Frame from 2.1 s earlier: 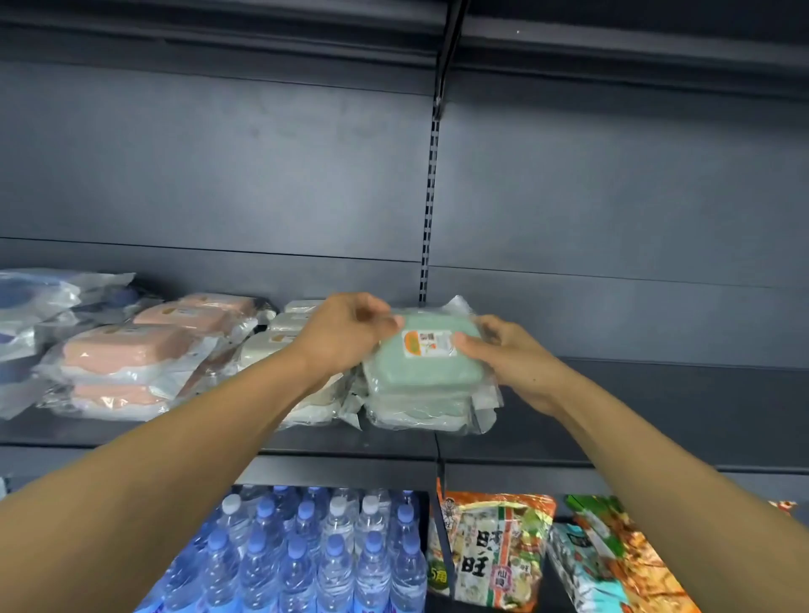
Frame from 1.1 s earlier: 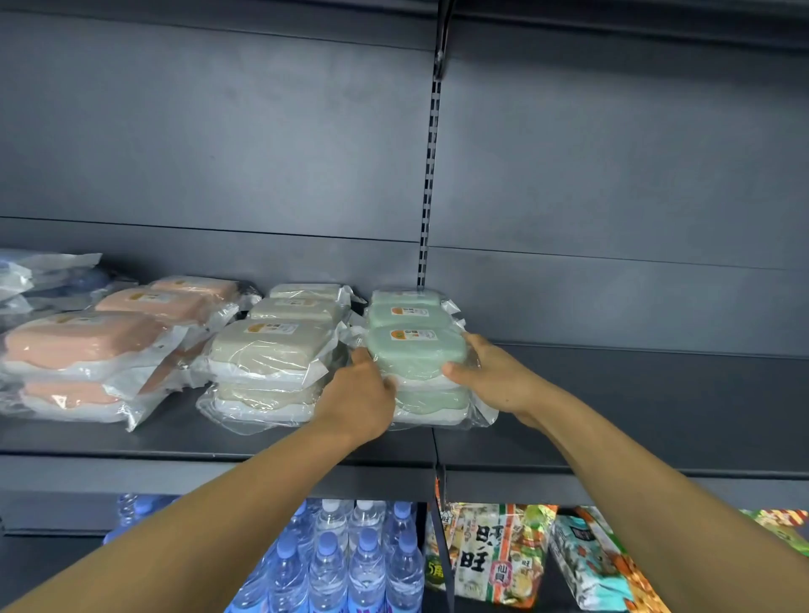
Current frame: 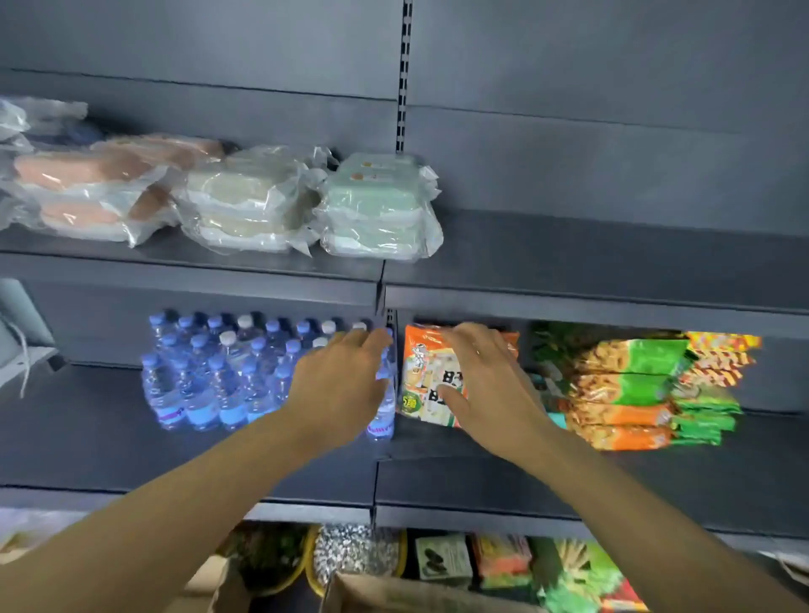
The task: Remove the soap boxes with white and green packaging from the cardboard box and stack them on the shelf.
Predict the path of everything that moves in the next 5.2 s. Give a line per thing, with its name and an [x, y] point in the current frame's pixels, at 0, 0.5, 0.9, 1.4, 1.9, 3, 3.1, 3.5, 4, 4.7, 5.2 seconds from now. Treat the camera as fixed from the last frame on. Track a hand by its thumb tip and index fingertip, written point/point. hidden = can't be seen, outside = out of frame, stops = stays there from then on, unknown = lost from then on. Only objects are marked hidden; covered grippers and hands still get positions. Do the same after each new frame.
green and white wrapped soap box: hidden outside outside outside outside outside [383, 605] [329, 484] [326, 242] [386, 128] [383, 147]
green and white wrapped soap box: hidden outside outside outside outside outside [486, 581] [487, 423] [543, 237] [513, 228] [512, 216]
left hand: [385, 368]/[388, 329] outside/[448, 601] outside outside outside outside/[383, 601] [379, 599]/[365, 572] [312, 464]/[291, 437] [280, 189]/[288, 193] [354, 82]/[365, 94] [403, 130]/[386, 101]
right hand: [439, 386]/[441, 333] outside outside outside outside outside/[505, 592] outside/[502, 551] [482, 478]/[507, 386] [537, 279]/[569, 188] [515, 253]/[512, 177] [511, 244]/[510, 164]

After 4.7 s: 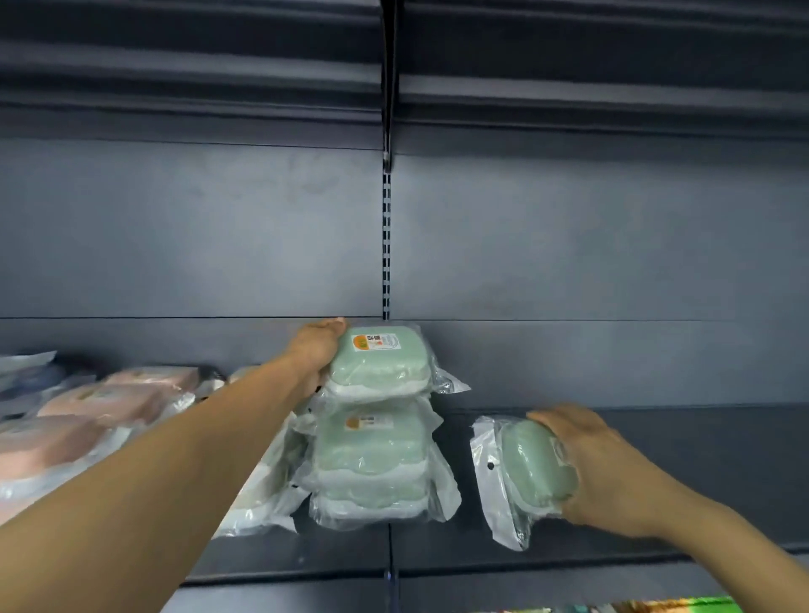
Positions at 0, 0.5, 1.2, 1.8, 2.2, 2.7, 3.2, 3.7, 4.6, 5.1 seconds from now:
green and white wrapped soap box: [378, 360] [375, 378] [350, 374] stops
green and white wrapped soap box: [533, 466] [529, 451] [508, 413] [454, 410] [409, 382] [369, 404] [376, 405] [376, 406] [371, 406] [381, 400]
left hand: [344, 321]/[354, 327] [395, 360]/[373, 325] [467, 382]/[452, 351] [463, 465]/[434, 432] [337, 479]/[312, 416] [352, 468]/[314, 409] [355, 465]/[326, 433] [356, 477]/[321, 428] [346, 427]/[303, 386] [349, 427]/[326, 397]
right hand: [545, 501]/[518, 408] [536, 488]/[512, 393] [544, 449]/[496, 357] [428, 385]/[466, 369] [414, 402]/[396, 353] [384, 426]/[354, 378] [390, 444]/[418, 390] [394, 432]/[419, 393] [398, 424]/[425, 387] [392, 424]/[418, 374]

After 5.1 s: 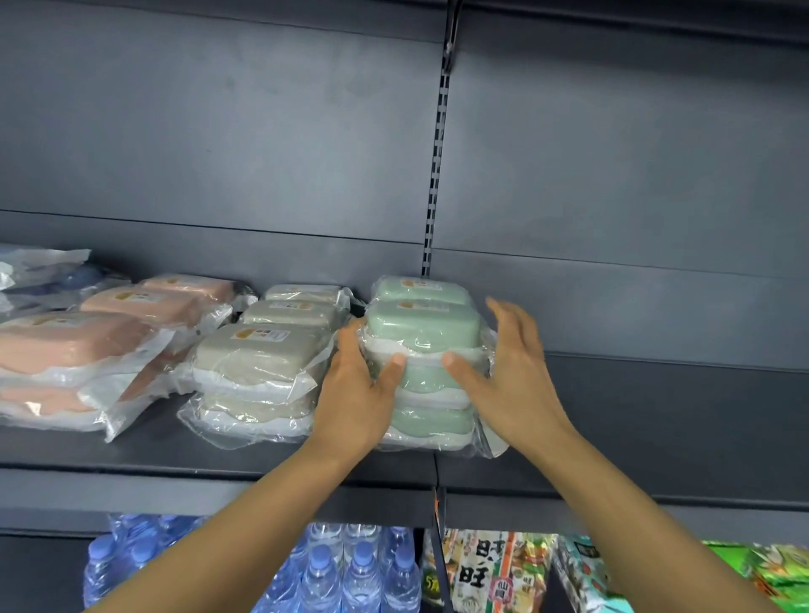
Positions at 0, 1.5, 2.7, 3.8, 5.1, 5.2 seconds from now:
left hand: [400, 350]/[376, 318] [411, 454]/[424, 335] [399, 441]/[426, 335] [420, 389]/[406, 300] [394, 288]/[406, 285] [394, 287]/[405, 285]
right hand: [448, 351]/[477, 302] [454, 291]/[440, 286] [419, 270]/[411, 293] [455, 365]/[464, 298] [434, 364]/[445, 293] [434, 364]/[446, 294]

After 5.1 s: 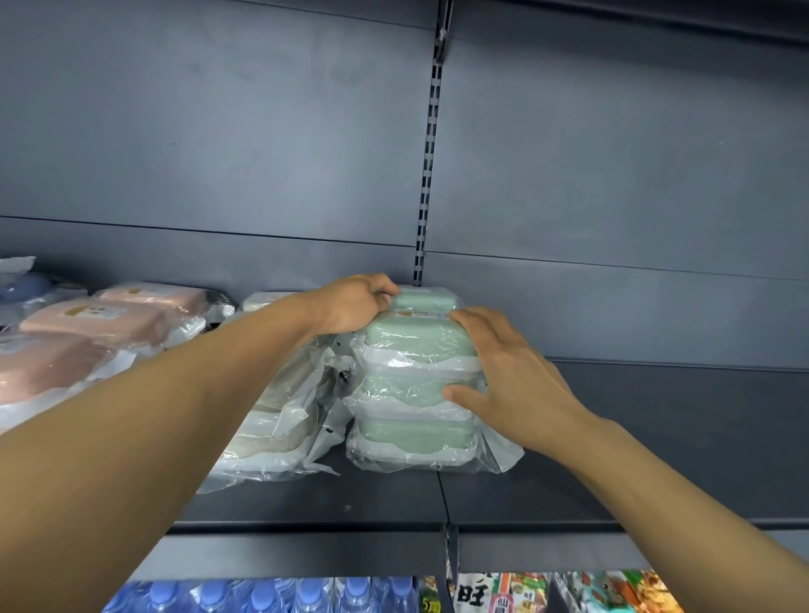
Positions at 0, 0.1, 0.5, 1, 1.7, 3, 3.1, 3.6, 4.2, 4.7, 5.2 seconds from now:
left hand: [389, 297]/[401, 293] [389, 296]/[400, 293] [417, 325]/[392, 280] [388, 390]/[398, 304] [222, 448]/[206, 329] [212, 410]/[177, 349] [215, 404]/[178, 344] [220, 401]/[185, 342] [207, 423]/[185, 335] [7, 495]/[8, 370] outside
right hand: [439, 384]/[449, 304] [439, 383]/[449, 304] [441, 385]/[458, 296] [486, 416]/[484, 319] [414, 450]/[424, 334] [274, 407]/[304, 337] [276, 402]/[305, 336] [271, 407]/[291, 332] [284, 405]/[283, 351] [130, 415]/[151, 316] outside/[9, 335]

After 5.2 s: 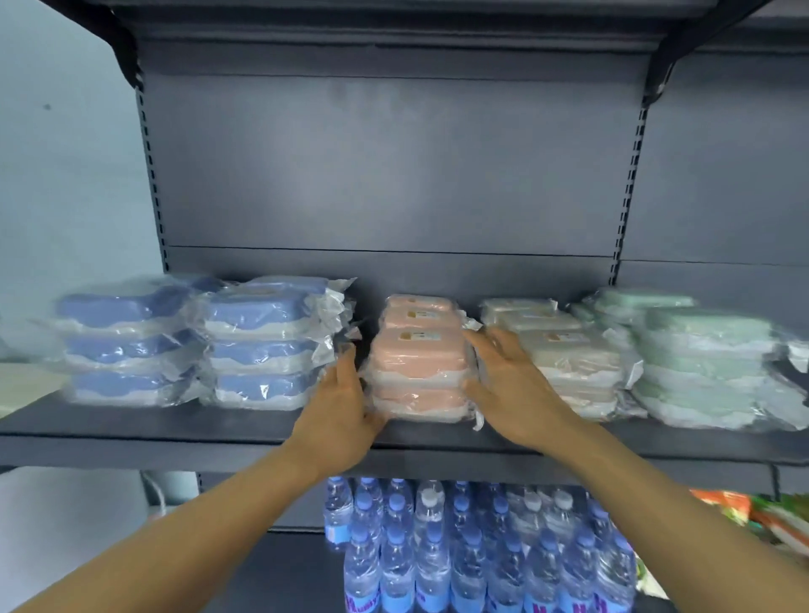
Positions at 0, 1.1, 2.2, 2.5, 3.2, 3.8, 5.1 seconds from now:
left hand: [386, 410]/[359, 350] [429, 366]/[392, 322] [428, 364]/[406, 325] [428, 370]/[383, 315] [395, 389]/[391, 326] [405, 407]/[406, 335] [388, 374]/[421, 320]
right hand: [460, 376]/[458, 326] [430, 328]/[416, 311] [432, 301]/[422, 288] [438, 369]/[430, 325] [435, 387]/[433, 323] [438, 361]/[431, 323] [463, 349]/[456, 332]

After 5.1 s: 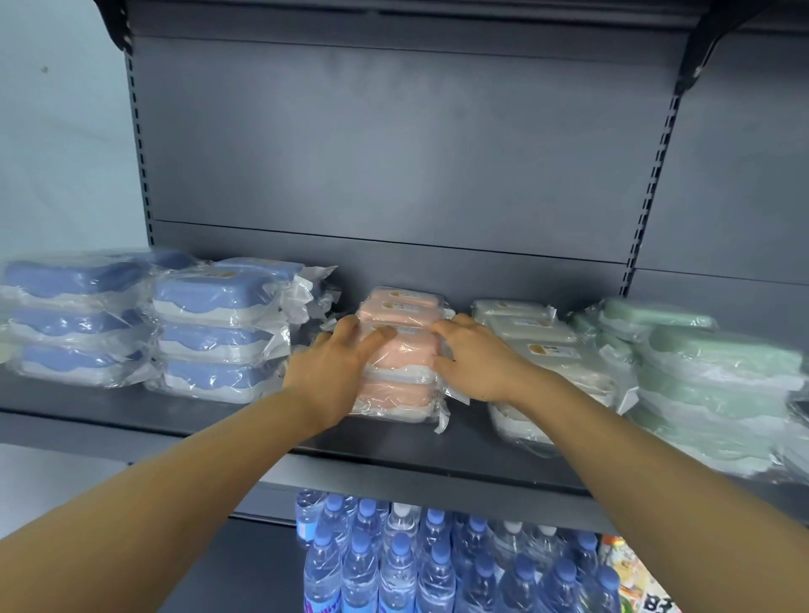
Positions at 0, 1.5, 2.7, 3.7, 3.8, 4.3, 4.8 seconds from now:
left hand: [350, 374]/[391, 317] [119, 366]/[137, 298] [133, 378]/[159, 304] [169, 332]/[197, 265] [166, 338]/[195, 265] [55, 361]/[78, 261] [18, 285]/[18, 238]
right hand: [432, 354]/[430, 333] [219, 330]/[234, 262] [226, 328]/[253, 267] [234, 326]/[260, 266] [232, 327]/[260, 264] [154, 294]/[174, 235] [54, 293]/[77, 243]

